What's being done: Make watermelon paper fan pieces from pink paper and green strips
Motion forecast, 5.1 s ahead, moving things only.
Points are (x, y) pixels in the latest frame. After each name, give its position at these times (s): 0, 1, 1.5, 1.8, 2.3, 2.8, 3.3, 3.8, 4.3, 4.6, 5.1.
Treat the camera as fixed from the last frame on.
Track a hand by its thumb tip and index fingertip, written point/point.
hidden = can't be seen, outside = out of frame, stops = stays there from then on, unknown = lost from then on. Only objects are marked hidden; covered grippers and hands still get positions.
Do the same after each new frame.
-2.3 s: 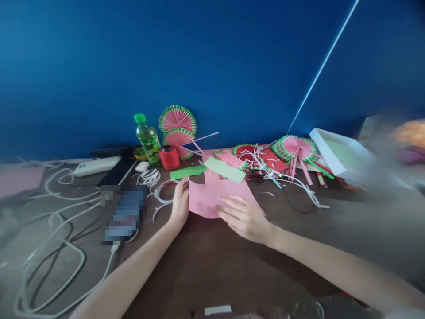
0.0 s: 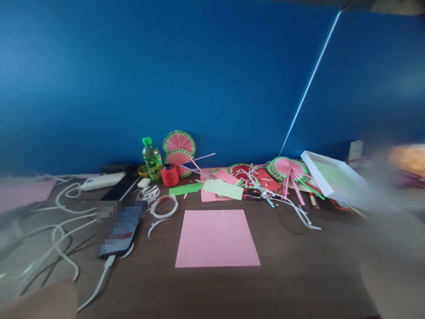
bright green paper: (186, 189) (186, 189) (186, 189) (186, 189) (190, 188) (191, 181) (199, 186) stops
black-handled scissors: (252, 194) (252, 194) (252, 194) (252, 194) (252, 194) (248, 192) (253, 191) (262, 178) (265, 178) (269, 172) (243, 170)
folded pink pleated paper with green edge: (229, 178) (229, 178) (229, 178) (229, 178) (229, 178) (229, 178) (229, 178) (237, 164) (236, 172) (235, 173) (233, 174)

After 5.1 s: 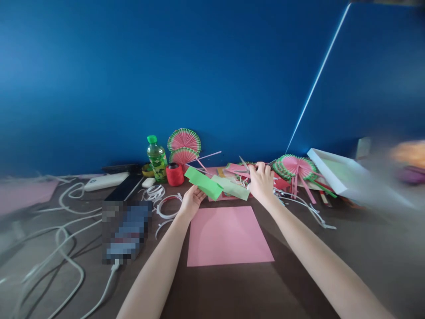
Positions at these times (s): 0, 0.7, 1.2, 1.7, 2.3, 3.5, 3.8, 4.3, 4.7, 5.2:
bright green paper: (203, 183) (203, 183) (203, 183) (212, 184) (224, 189) (212, 182) (210, 182) (213, 179) (216, 182) (215, 187)
black-handled scissors: (249, 168) (260, 155) (249, 168) (236, 178) (234, 189) (231, 190) (232, 189) (223, 192) (226, 187) (232, 183)
left hand: (198, 186)/(198, 187) (196, 185)/(198, 185) (200, 185)/(197, 187) (208, 184)/(208, 186) (223, 188)/(222, 190) (215, 185)/(213, 182) (211, 182)/(211, 181) (219, 187)/(219, 189) (208, 178)/(219, 185) (218, 186)/(216, 183)
right hand: (254, 178)/(250, 170) (259, 163)/(263, 153) (246, 176)/(244, 166) (229, 184)/(230, 181) (226, 194)/(232, 194) (224, 198)/(229, 197) (224, 196)/(229, 196) (222, 199)/(221, 193) (223, 194)/(225, 194) (225, 189)/(227, 190)

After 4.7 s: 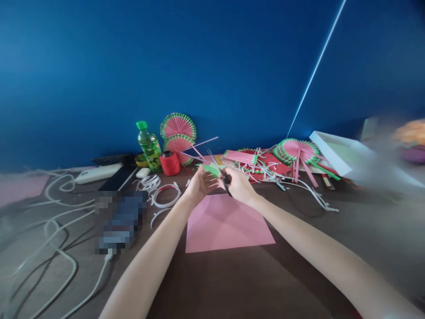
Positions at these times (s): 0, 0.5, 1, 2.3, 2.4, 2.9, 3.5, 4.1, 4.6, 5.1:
bright green paper: (212, 169) (212, 174) (214, 174) (216, 180) (215, 180) (187, 164) (192, 165) (193, 165) (195, 168) (199, 168)
black-handled scissors: (222, 174) (229, 170) (230, 171) (229, 172) (228, 172) (225, 181) stops
left hand: (203, 165)/(215, 172) (214, 172)/(211, 169) (213, 169)/(213, 169) (217, 177)/(214, 179) (216, 177)/(212, 179) (187, 161)/(184, 163) (191, 162)/(189, 163) (191, 162)/(189, 164) (200, 170)/(195, 164) (204, 172)/(199, 166)
right hand: (219, 180)/(221, 180) (220, 175)/(224, 176) (220, 174)/(226, 178) (218, 178)/(225, 180) (219, 176)/(225, 179) (217, 188)/(223, 188) (216, 191)/(222, 190) (217, 191)/(222, 191) stops

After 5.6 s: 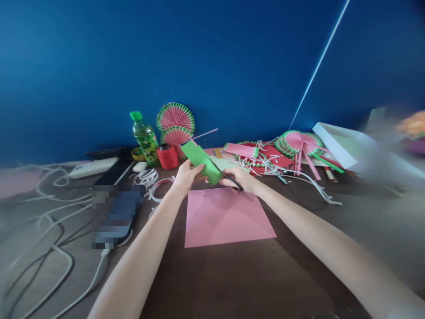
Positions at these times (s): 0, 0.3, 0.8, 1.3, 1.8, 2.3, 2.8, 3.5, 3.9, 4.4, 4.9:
bright green paper: (201, 162) (202, 163) (207, 166) (206, 167) (209, 170) (210, 170) (211, 171) (211, 172) (212, 172) (201, 164) (201, 164)
black-handled scissors: (223, 174) (223, 174) (223, 174) (224, 176) (225, 176) (225, 175) (226, 176) (224, 175) (224, 175) (232, 161) (230, 166)
left hand: (205, 165)/(203, 161) (205, 166)/(205, 163) (209, 165)/(210, 166) (205, 161)/(207, 165) (211, 165)/(212, 167) (211, 166)/(213, 168) (212, 167)/(216, 168) (212, 167)/(216, 168) (214, 168)/(217, 171) (196, 161)/(200, 162) (196, 157)/(201, 160)
right hand: (219, 183)/(225, 185) (220, 183)/(225, 185) (220, 184)/(224, 183) (221, 185)/(224, 186) (220, 184)/(223, 185) (220, 184)/(223, 184) (220, 185)/(224, 184) (221, 185)/(224, 184) (219, 182)/(223, 182) (223, 164)/(225, 168) (221, 172)/(226, 174)

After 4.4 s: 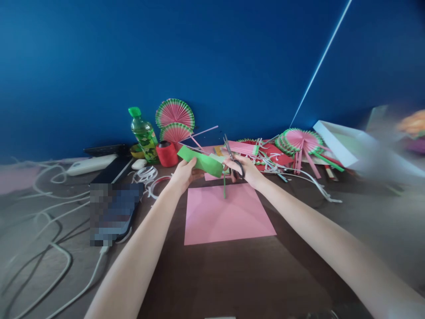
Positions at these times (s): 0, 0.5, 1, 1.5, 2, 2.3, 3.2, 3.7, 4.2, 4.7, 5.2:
bright green paper: (201, 161) (201, 162) (200, 162) (188, 155) (189, 156) (190, 158) (210, 173) (220, 175) (198, 157) (189, 149) (190, 149)
black-handled scissors: (232, 159) (230, 163) (229, 164) (225, 172) (225, 173) (229, 165) (228, 161) (231, 161) (230, 166) (223, 174) (223, 174)
left hand: (196, 159)/(200, 159) (196, 154)/(201, 157) (202, 162)/(204, 161) (191, 156)/(190, 156) (193, 157)/(193, 156) (194, 159)/(193, 157) (209, 170)/(207, 159) (218, 167)/(219, 165) (202, 158)/(200, 156) (193, 152)/(191, 151) (194, 151)/(195, 152)
right hand: (223, 161)/(225, 166) (221, 170)/(226, 172) (221, 171)/(225, 172) (222, 180)/(221, 180) (222, 181)/(221, 181) (222, 173)/(224, 174) (219, 167)/(221, 169) (220, 165)/(228, 169) (221, 171)/(224, 174) (216, 183)/(220, 183) (217, 183)/(220, 183)

